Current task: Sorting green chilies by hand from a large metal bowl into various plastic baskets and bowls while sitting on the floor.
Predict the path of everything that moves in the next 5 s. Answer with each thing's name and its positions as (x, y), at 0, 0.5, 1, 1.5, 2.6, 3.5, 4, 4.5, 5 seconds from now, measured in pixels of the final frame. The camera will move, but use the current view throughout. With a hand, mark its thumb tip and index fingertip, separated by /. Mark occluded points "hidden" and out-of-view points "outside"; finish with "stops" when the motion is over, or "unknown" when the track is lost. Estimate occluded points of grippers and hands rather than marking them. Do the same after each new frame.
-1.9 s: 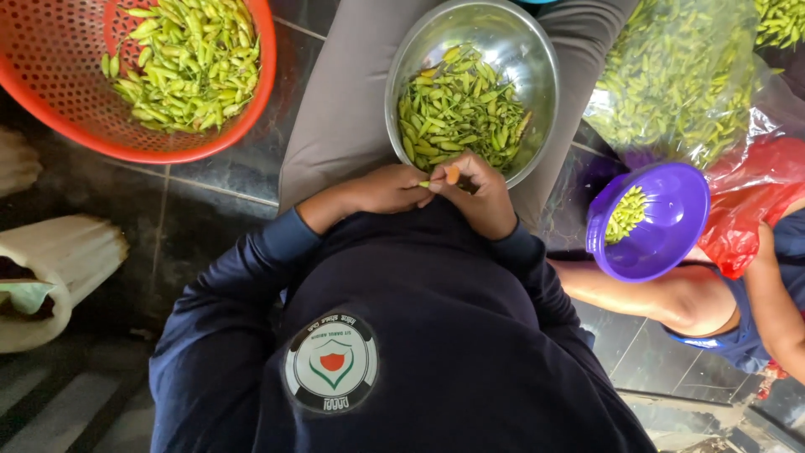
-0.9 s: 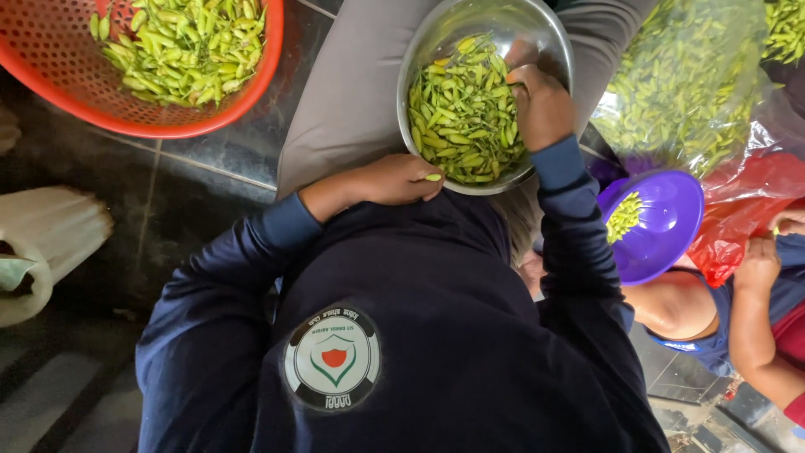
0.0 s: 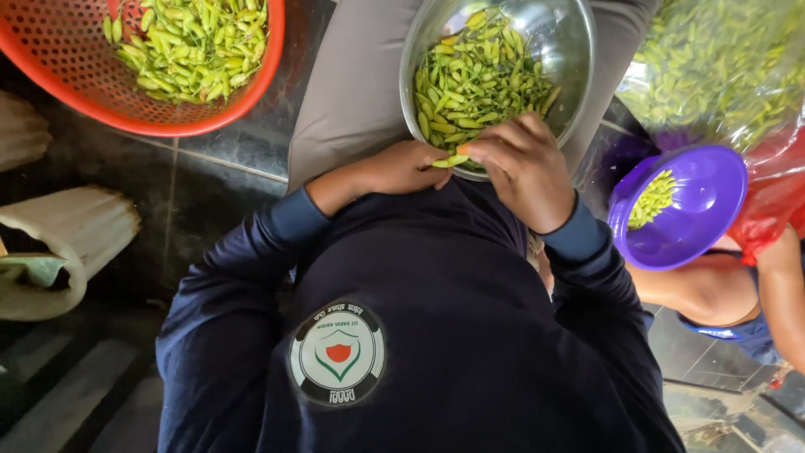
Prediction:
small green chili: hidden hidden hidden hidden (456, 154) (447, 164) (442, 168) (459, 165) (457, 162)
right hand: (478, 141)/(465, 146) (471, 155)/(461, 159) (475, 172)/(479, 169) (495, 81)/(489, 71) (471, 137)/(477, 127) (435, 166)/(426, 169) (444, 155)/(449, 152) (460, 126)/(456, 117) (463, 112)/(451, 97)

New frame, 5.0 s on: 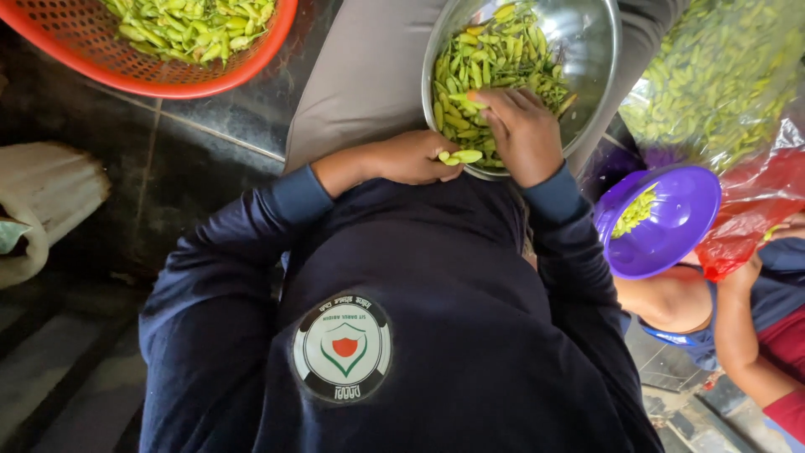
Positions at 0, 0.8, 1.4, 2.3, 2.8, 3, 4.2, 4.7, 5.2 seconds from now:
right hand: (483, 105)/(473, 89) (473, 153)/(469, 162) (467, 162)/(470, 164) (490, 143)/(493, 147) (471, 161)/(475, 150) (495, 137)/(493, 133) (504, 118)/(514, 105) (647, 28)/outside (482, 122)/(481, 104)

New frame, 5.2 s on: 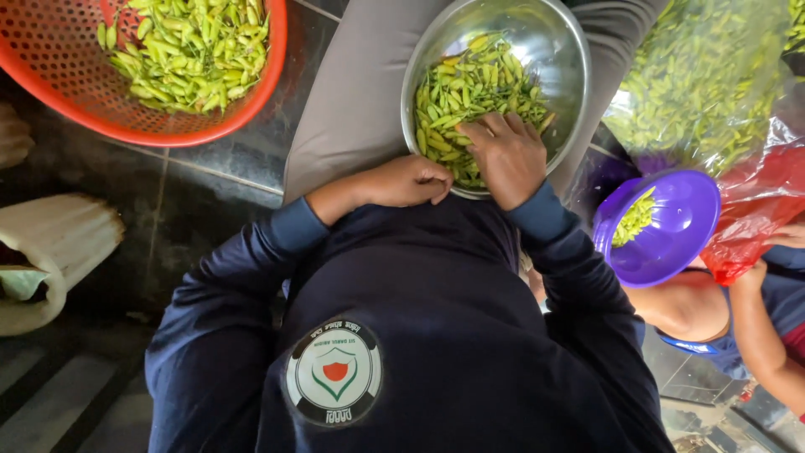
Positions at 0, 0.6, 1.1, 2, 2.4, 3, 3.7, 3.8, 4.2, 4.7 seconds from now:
small green chili: hidden hidden hidden (476, 145) (433, 173) (443, 177) hidden hidden hidden hidden
right hand: (468, 142)/(465, 125) (492, 133)/(495, 109) (529, 116)/(532, 102) (489, 149)/(485, 143) (455, 170)/(445, 167) (459, 181)/(466, 178) (481, 134)/(494, 127) (575, 63)/(581, 42) (481, 121)/(471, 107) (471, 182)/(467, 171)

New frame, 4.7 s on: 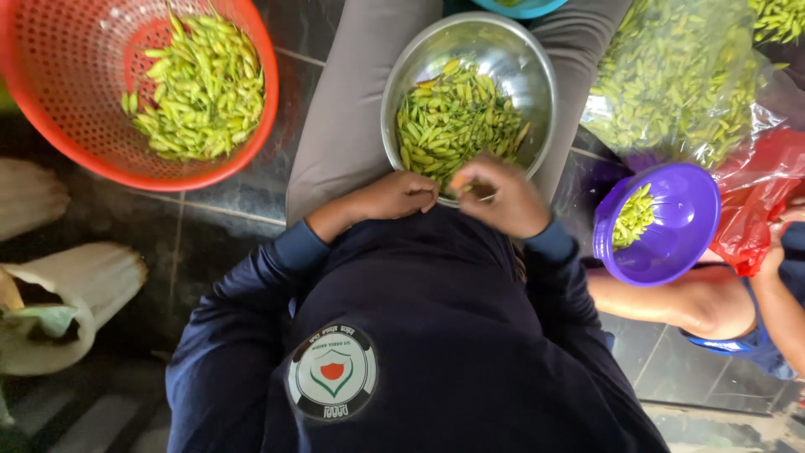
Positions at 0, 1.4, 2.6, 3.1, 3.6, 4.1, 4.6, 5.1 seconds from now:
right hand: (458, 195)/(452, 185) (440, 188)/(457, 188) (434, 134)/(429, 118) (432, 125)/(432, 126) (447, 195)/(444, 191) (438, 190)/(436, 194) (448, 141)/(446, 126) (416, 131)/(404, 103)

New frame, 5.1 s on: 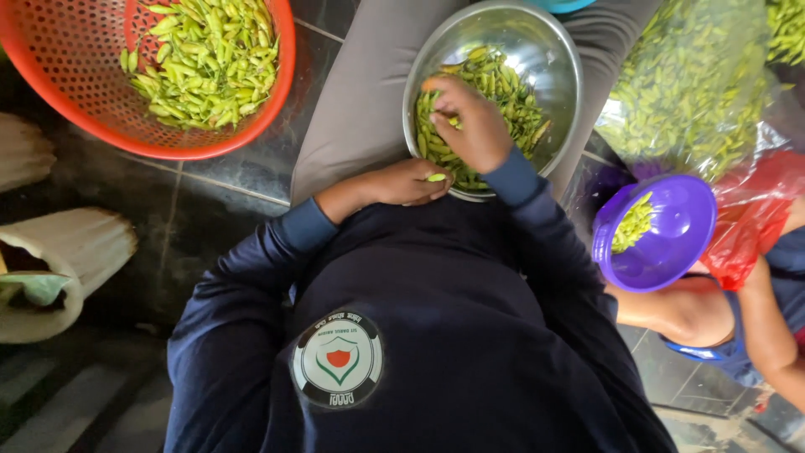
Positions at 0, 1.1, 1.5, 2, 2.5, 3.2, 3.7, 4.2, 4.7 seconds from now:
right hand: (436, 119)/(428, 88) (450, 173)/(461, 160) (459, 175)/(474, 162) (476, 151)/(482, 126) (538, 100)/(542, 95) (482, 97)/(486, 73) (489, 149)/(482, 135) (476, 173)/(465, 180) (454, 183)/(457, 188)

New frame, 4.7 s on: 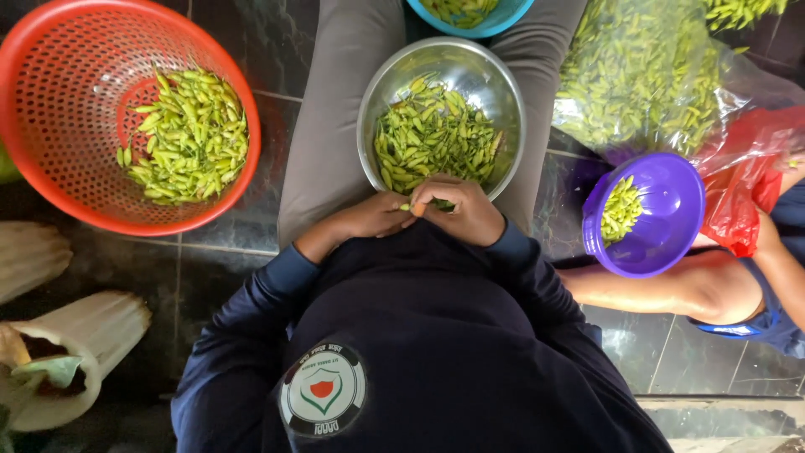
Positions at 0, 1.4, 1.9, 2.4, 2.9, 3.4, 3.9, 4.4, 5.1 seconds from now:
right hand: (414, 207)/(418, 211) (478, 73)/(476, 41) (434, 110)/(425, 97) (439, 119)/(446, 104) (406, 202)/(403, 200) (411, 201)/(423, 201) (441, 118)/(435, 113) (435, 104)/(421, 63) (391, 213)/(387, 202)

